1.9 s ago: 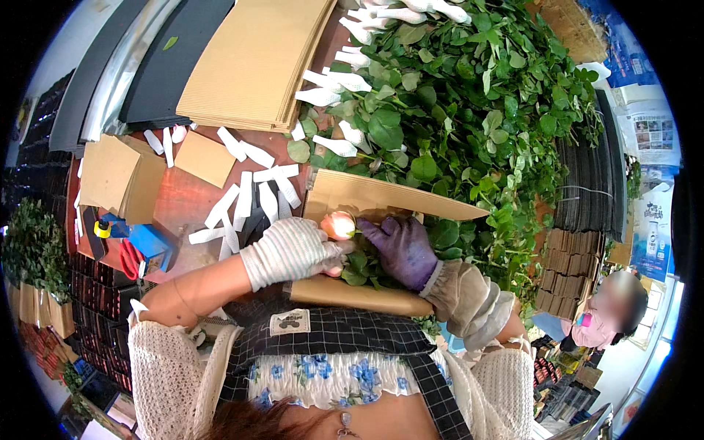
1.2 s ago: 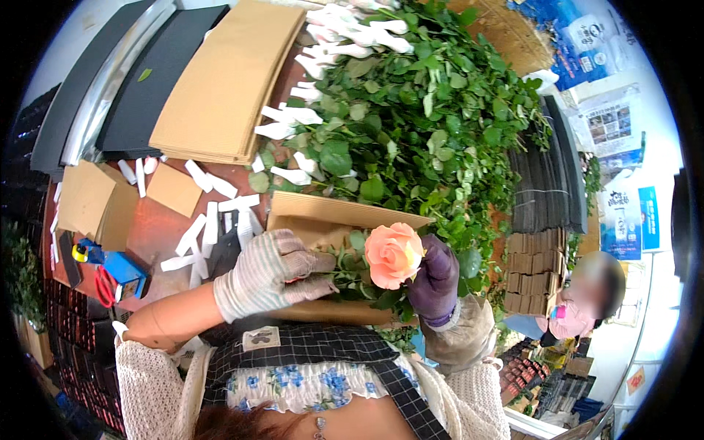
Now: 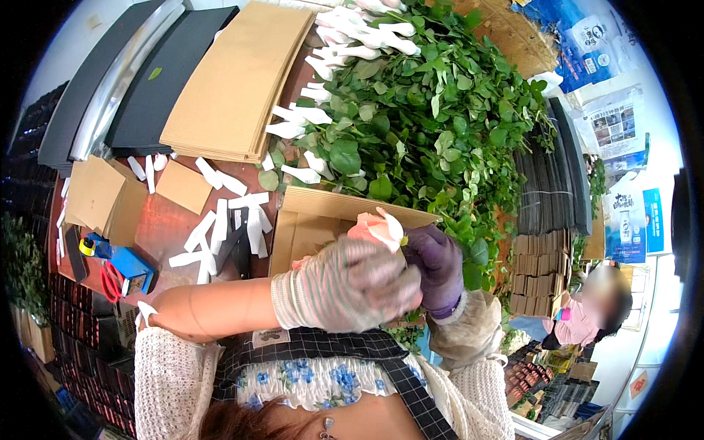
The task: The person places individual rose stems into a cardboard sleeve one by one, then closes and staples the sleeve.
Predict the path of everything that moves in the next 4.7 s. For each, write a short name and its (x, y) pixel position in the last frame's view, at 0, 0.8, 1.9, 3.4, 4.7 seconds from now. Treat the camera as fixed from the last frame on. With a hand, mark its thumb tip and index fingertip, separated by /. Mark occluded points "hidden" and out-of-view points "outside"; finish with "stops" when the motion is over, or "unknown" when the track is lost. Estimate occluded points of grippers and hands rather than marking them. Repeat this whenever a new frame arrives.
peach rose stem: (376, 231) (311, 240) hidden (310, 265) hidden
peach rose stem: (306, 175) (306, 175) (306, 175) (673, 200) (312, 245)
white mesh bud sleeve: (300, 174) (300, 174) (300, 174) hidden (251, 207)
left hand: (379, 297)/(394, 289) (303, 284)/(309, 272) (306, 294)/(318, 272) (313, 263)/(314, 246) (277, 245)/(265, 222)
right hand: (398, 261)/(397, 239) (342, 258)/(335, 247) (398, 181)/(388, 171) (625, 169)/(623, 161) (359, 246)/(341, 230)

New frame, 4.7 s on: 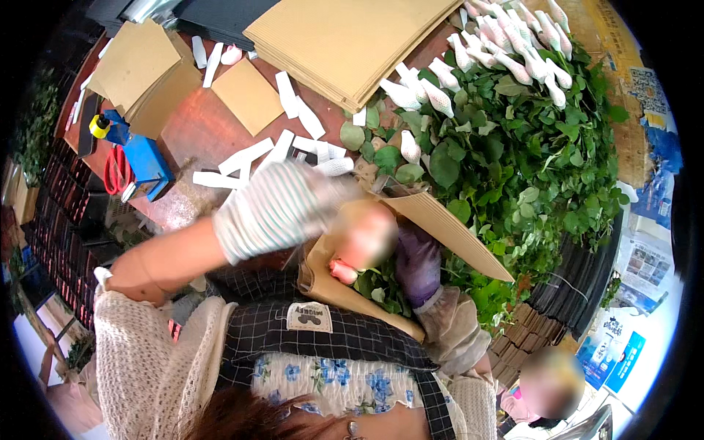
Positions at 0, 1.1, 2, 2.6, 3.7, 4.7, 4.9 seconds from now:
rose stem with netted bud: (409, 146) (404, 150) (644, 298) (423, 186) (419, 162) (398, 177) (398, 177)
peach rose stem: (439, 100) (439, 100) (439, 100) (439, 100) (439, 100) (449, 94) (498, 97)
white mesh bud sleeve: (436, 96) (436, 96) (436, 96) (436, 96) (436, 96) (450, 89) (497, 89)
left hand: (340, 223)/(337, 188) (367, 259)/(372, 245) (360, 253)/(374, 242) (359, 247)/(367, 238) (358, 259)/(367, 244) (365, 257)/(373, 243) (360, 253)/(364, 239)
right hand: (408, 250)/(400, 226) (424, 194)/(422, 189) (627, 284)/(630, 271) (460, 230)/(447, 216) (434, 224)/(434, 213) (469, 195)/(474, 199) (541, 207)/(547, 196)

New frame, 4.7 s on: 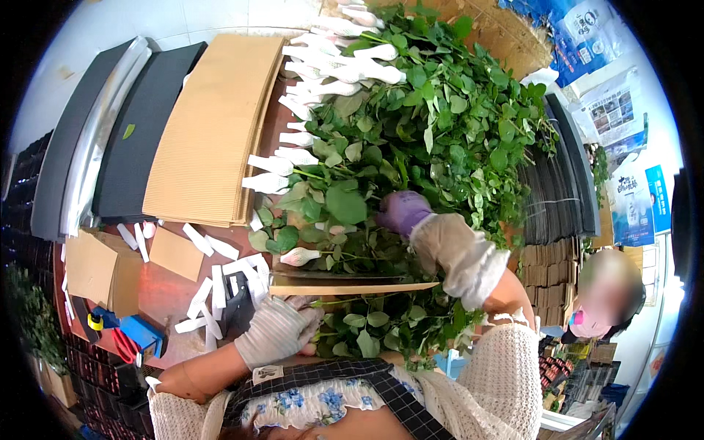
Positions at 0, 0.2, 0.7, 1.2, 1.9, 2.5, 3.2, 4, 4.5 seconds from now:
peach rose stem: (299, 156) (307, 147) (305, 231) (359, 279) (312, 293) (303, 280) stops
white mesh bud sleeve: (294, 155) (294, 148) (279, 245) (365, 276) hidden hidden hidden hidden hidden
left hand: (314, 327)/(315, 313) (310, 326)/(308, 314) (324, 345)/(310, 274) (308, 243)/(382, 246) (311, 325)/(310, 303) (318, 324)/(315, 293) (270, 311)/(267, 293) (270, 299)/(269, 284) (236, 295)/(233, 285)
right hand: (380, 216)/(390, 214) (430, 187)/(430, 173) (498, 193)/(491, 173) (388, 274)/(377, 240) (362, 302)/(337, 290) (337, 283)/(340, 273) (337, 303)/(325, 289) (336, 295)/(326, 279) (335, 324)/(322, 312)

